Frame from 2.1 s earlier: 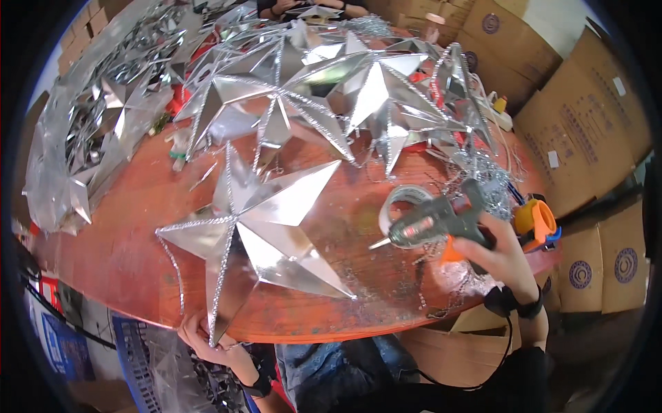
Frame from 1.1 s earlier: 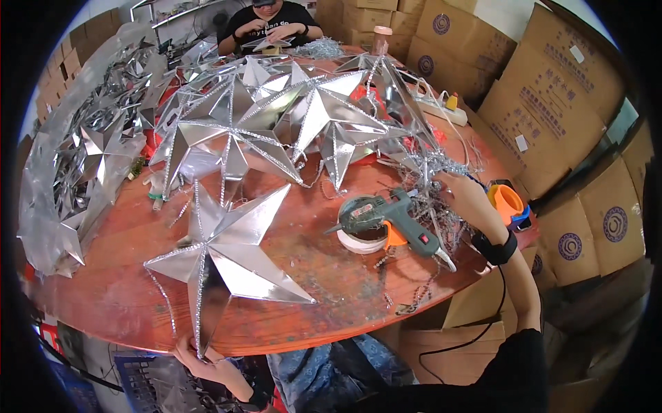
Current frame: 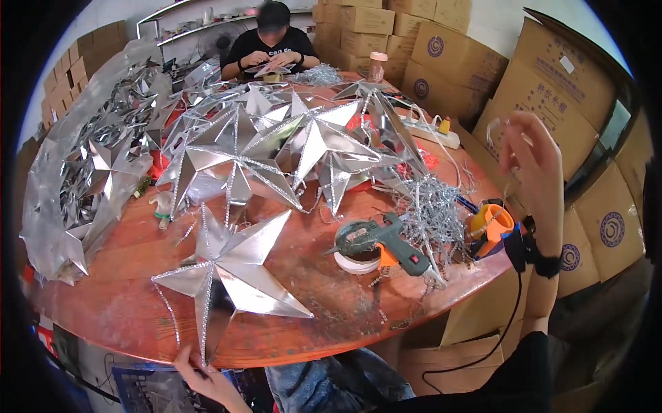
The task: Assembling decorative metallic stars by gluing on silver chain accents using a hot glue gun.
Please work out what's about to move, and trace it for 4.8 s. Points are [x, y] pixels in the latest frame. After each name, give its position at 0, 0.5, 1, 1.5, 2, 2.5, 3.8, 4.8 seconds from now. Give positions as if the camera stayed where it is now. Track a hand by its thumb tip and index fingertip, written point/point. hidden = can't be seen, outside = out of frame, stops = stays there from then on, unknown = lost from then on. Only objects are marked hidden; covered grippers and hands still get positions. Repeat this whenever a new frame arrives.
silver chain strand: [491, 139] [357, 377] [327, 371] [296, 360] [293, 359] [348, 363] [327, 357] [292, 304]
left hand: [198, 357]/[185, 351] [369, 390]/[339, 346] [337, 373]/[341, 374] [245, 396]/[266, 407] [238, 406]/[252, 408] [288, 406]/[264, 381] [326, 358]/[313, 353] [349, 368]/[348, 363]
right hand: [507, 131]/[502, 124] [381, 364]/[356, 362] [351, 364]/[340, 355] [356, 312]/[339, 309] [353, 305]/[334, 303] [381, 370]/[366, 366] [337, 356]/[328, 348] [267, 250]/[253, 244]

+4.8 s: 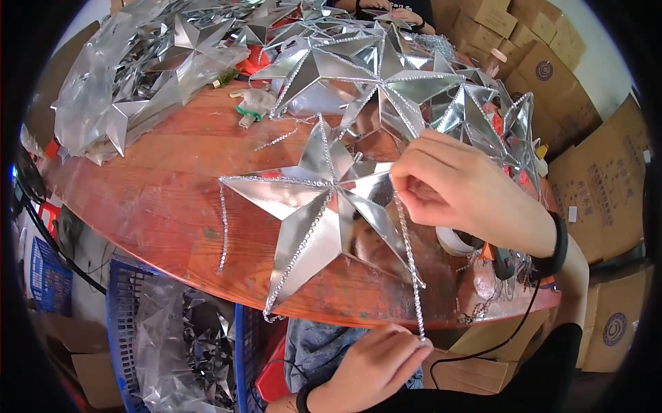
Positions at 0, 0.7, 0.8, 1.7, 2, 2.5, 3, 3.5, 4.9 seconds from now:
silver chain strand: [412, 266] [390, 257] [390, 257] [394, 254] [394, 255] [397, 252] [395, 252] [395, 256] [386, 256]
left hand: [424, 350]/[425, 345] [444, 355]/[441, 346] [443, 355]/[441, 347] [447, 350]/[449, 336] [447, 349]/[451, 334] [455, 343]/[454, 330] [456, 335]/[453, 325] [455, 335]/[454, 327] [439, 343]/[440, 334]
right hand: [413, 198]/[412, 186] [361, 191]/[359, 178] [359, 191]/[361, 178] [356, 192]/[353, 179] [363, 196]/[358, 183] [372, 202]/[356, 188] [371, 203]/[354, 190] [370, 204]/[350, 187] [379, 182]/[362, 167]

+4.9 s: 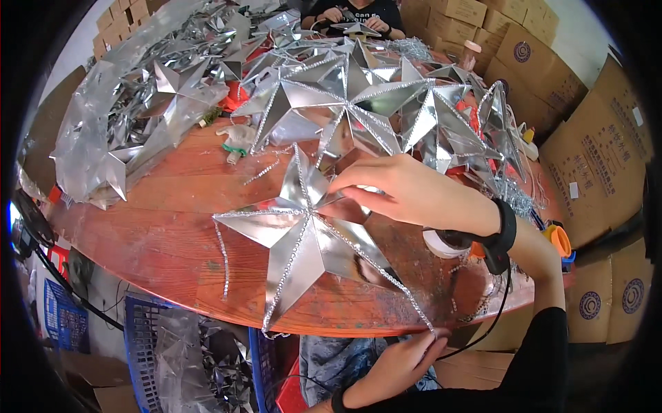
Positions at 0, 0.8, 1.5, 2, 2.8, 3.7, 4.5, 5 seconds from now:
dark green hot glue gun: [465, 240] [465, 240] [465, 240] [465, 240] [465, 240] [465, 240] [465, 240] [471, 220]
silver metallic star: [310, 213] [308, 227] stops
silver chain strand: [376, 267] [351, 190] [358, 205] stops
left hand: [441, 345]/[441, 336] [375, 394]/[377, 384] [378, 367]/[378, 361] [417, 348]/[407, 325] [426, 344]/[419, 334] [414, 340]/[412, 326] [418, 341]/[416, 329] [308, 337]/[318, 358]
right hand: [354, 201]/[336, 189] [406, 312]/[402, 287] [447, 356]/[439, 350] [439, 326]/[422, 328] [426, 340]/[399, 322] [425, 335]/[403, 323] [434, 329]/[424, 324] [493, 234]/[497, 228]

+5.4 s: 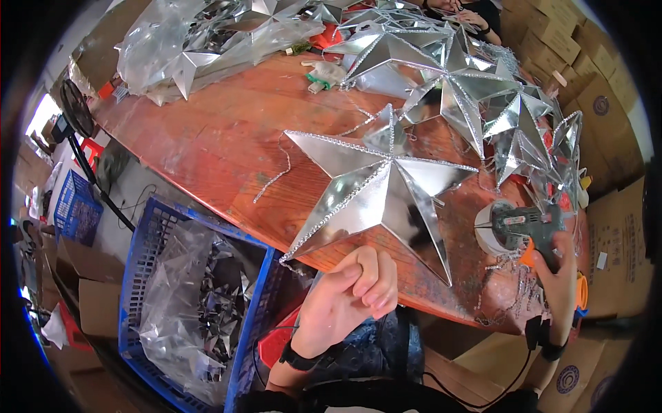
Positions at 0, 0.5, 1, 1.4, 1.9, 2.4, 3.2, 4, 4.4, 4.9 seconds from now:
dark green hot glue gun: [532, 225] [519, 197] [479, 195] [476, 197] [488, 218] [500, 265] [505, 310] [505, 320] [498, 312] [499, 243]
left hand: [356, 263]/[353, 294] [392, 266]/[385, 252] [401, 286]/[406, 279] [402, 289]/[409, 277] [400, 284]/[403, 278] [395, 284]/[400, 276] [391, 280]/[392, 275] [387, 278]/[388, 270] [384, 275]/[384, 270] [377, 273]/[375, 266]
right hand: [537, 253]/[547, 236] [511, 238]/[504, 215] [473, 231]/[474, 206] [471, 230]/[475, 204] [477, 258]/[483, 222] [492, 294]/[501, 257] [500, 332]/[507, 301] [500, 342]/[508, 311] [496, 326]/[505, 300] [514, 262]/[518, 265]

